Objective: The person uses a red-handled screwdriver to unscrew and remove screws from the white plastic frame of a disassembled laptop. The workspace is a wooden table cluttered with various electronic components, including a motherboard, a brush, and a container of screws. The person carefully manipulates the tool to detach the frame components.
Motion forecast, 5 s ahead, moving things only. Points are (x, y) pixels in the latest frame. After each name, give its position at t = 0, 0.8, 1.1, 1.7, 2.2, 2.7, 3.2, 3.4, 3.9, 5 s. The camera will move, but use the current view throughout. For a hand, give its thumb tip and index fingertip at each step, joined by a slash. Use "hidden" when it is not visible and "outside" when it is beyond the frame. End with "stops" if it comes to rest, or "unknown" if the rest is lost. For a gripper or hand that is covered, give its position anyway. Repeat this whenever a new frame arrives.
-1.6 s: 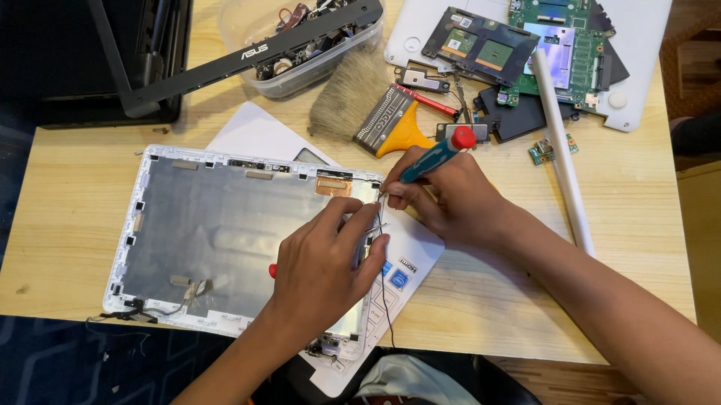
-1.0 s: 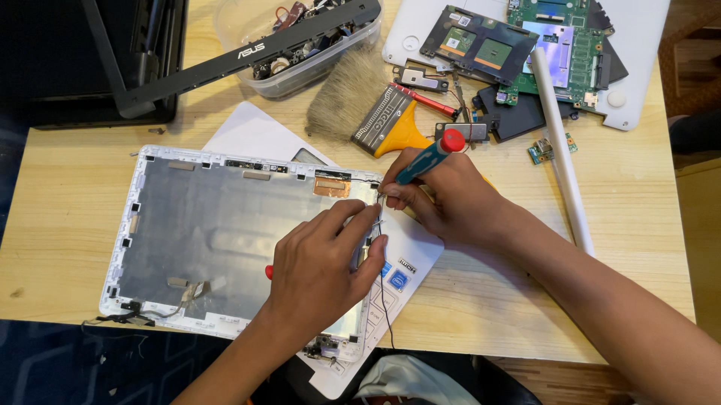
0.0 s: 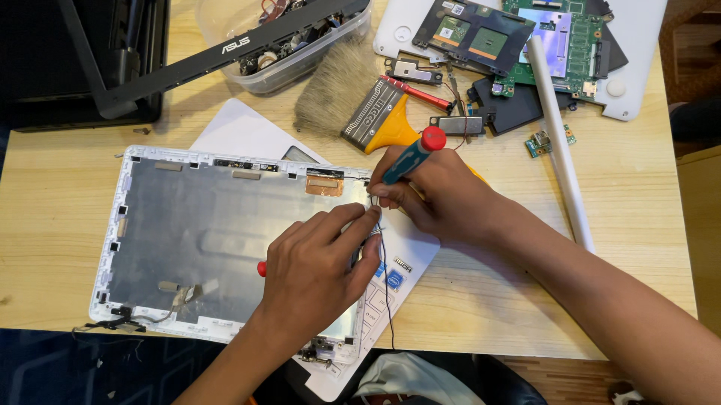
teal screwdriver with red cap: (406, 163) (412, 155) (409, 156) (397, 148) (401, 145) (392, 142) (396, 135) (395, 136) (398, 141) (386, 140)
left hand: (373, 236)/(378, 214) (373, 234)/(375, 216) (372, 233)/(374, 215) (372, 237)/(366, 202) (371, 235)/(368, 210) (372, 237)/(368, 202) (371, 234)/(365, 203) (370, 234)/(366, 203) (372, 234)/(366, 202) (371, 233)/(373, 214)
right hand: (381, 184)/(375, 191) (383, 178)/(381, 192) (389, 176)/(379, 189) (384, 187)/(380, 183) (381, 171)/(382, 188) (382, 176)/(385, 183) (380, 167)/(378, 181) (380, 169)/(377, 182) (378, 172)/(378, 186) (379, 177)/(389, 182)

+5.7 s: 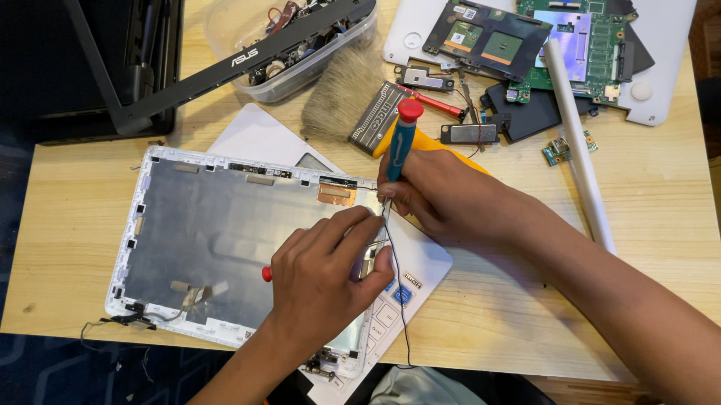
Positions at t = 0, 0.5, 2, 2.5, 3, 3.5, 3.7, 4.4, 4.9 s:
teal screwdriver with red cap: (399, 151) (402, 151) (401, 159) (394, 154) (413, 152) (410, 154) (410, 156) (411, 159) (413, 162)
thin black wire: (399, 278) (398, 278) (399, 277) (400, 278) (395, 279) (393, 278) (394, 275) (367, 274) (365, 275)
left hand: (380, 248)/(379, 222) (378, 249)/(383, 235) (381, 245)/(382, 218) (380, 245)/(379, 215) (380, 242)/(375, 210) (372, 252)/(386, 233) (376, 248)/(374, 235) (375, 253)/(372, 230) (371, 251)/(371, 242)
right hand: (390, 188)/(398, 194) (392, 188)/(393, 193) (387, 197)/(404, 203) (383, 195)/(400, 200) (389, 189)/(392, 202) (388, 191)/(387, 200) stops

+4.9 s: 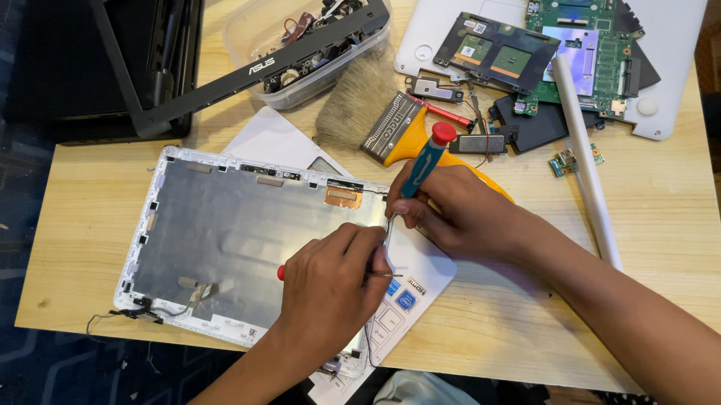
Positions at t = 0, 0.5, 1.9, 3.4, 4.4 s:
teal screwdriver with red cap: (421, 170) (421, 173) (419, 194) (427, 184) (425, 206)
teal screwdriver with red cap: (331, 273) (334, 274) (324, 281) (318, 282) (314, 284)
left hand: (378, 255)/(378, 246) (375, 256)/(379, 232) (378, 256)/(379, 245) (377, 252)/(376, 232) (375, 261)/(373, 238)
right hand: (398, 204)/(395, 210) (398, 204)/(395, 210) (395, 220)/(395, 224) (393, 209)/(391, 215) (394, 231)/(389, 231)

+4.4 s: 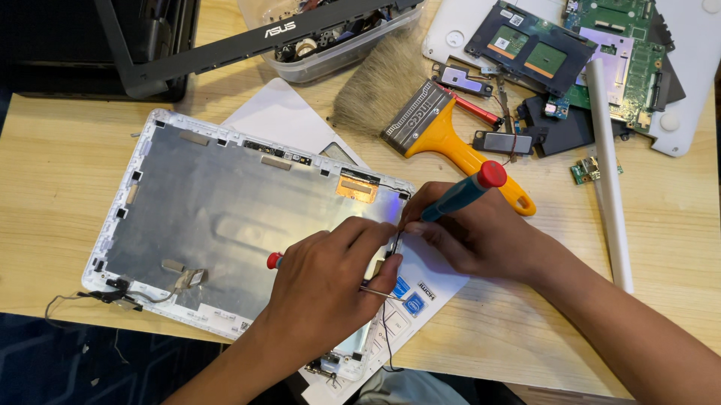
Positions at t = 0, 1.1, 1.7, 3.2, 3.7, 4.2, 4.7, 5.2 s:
teal screwdriver with red cap: (451, 202) (456, 196) (437, 246) (490, 210) (474, 208) (466, 214) (474, 206) (475, 215)
left hand: (394, 256)/(393, 232) (393, 257)/(392, 229) (390, 256)/(385, 231) (381, 260)/(377, 264) (379, 261)/(376, 263) (375, 266)/(376, 265) (398, 263)/(381, 254) (392, 266)/(377, 258)
right hand: (416, 226)/(408, 225) (417, 223)/(408, 224) (420, 258)/(406, 238) (439, 221)/(453, 193) (431, 220)/(458, 207) (422, 226)/(445, 217) (428, 217)/(456, 203) (428, 226)/(456, 215)

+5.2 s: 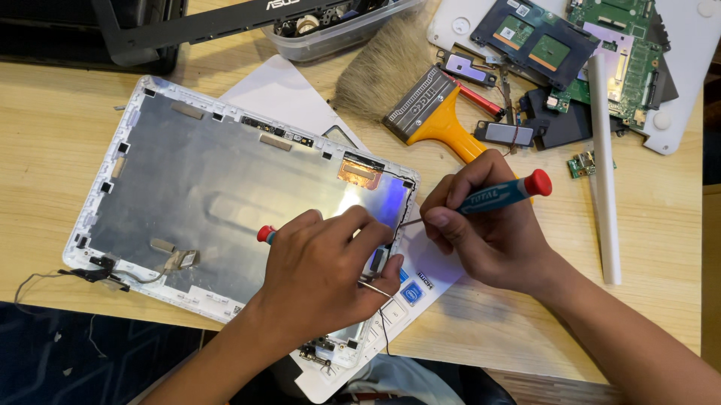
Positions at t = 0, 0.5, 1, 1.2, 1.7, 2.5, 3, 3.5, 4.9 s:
teal screwdriver with red cap: (482, 200) (477, 198) (476, 196) (476, 197) (482, 198) (479, 200) (479, 214) (476, 213) (477, 192)
left hand: (394, 251)/(379, 243) (392, 242)/(379, 248) (398, 243)/(389, 245) (396, 241)/(389, 244) (395, 252)/(395, 246) (387, 251)/(380, 258) (382, 262)/(400, 245) (378, 261)/(385, 259) (380, 260)/(379, 250)
right hand: (435, 211)/(463, 200) (429, 211)/(455, 201) (429, 212)/(453, 201) (430, 212)/(455, 200) (433, 216)/(459, 203) (431, 219)/(454, 205) (434, 236)/(454, 220) (431, 235)/(452, 221) (446, 221)/(474, 177)

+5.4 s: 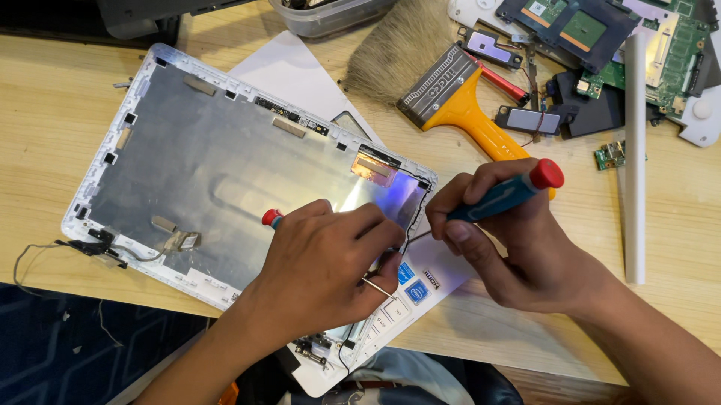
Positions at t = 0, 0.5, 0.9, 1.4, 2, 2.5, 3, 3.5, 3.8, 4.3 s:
teal screwdriver with red cap: (490, 202) (485, 206) (486, 206) (487, 205) (486, 206) (486, 213) (480, 234) (498, 204) stops
right hand: (459, 227)/(475, 204) (451, 230)/(468, 209) (454, 229)/(472, 208) (452, 228)/(474, 205) (451, 229)/(474, 207) (449, 232)/(470, 212) (428, 245)/(449, 243) (452, 223)/(478, 211) stops

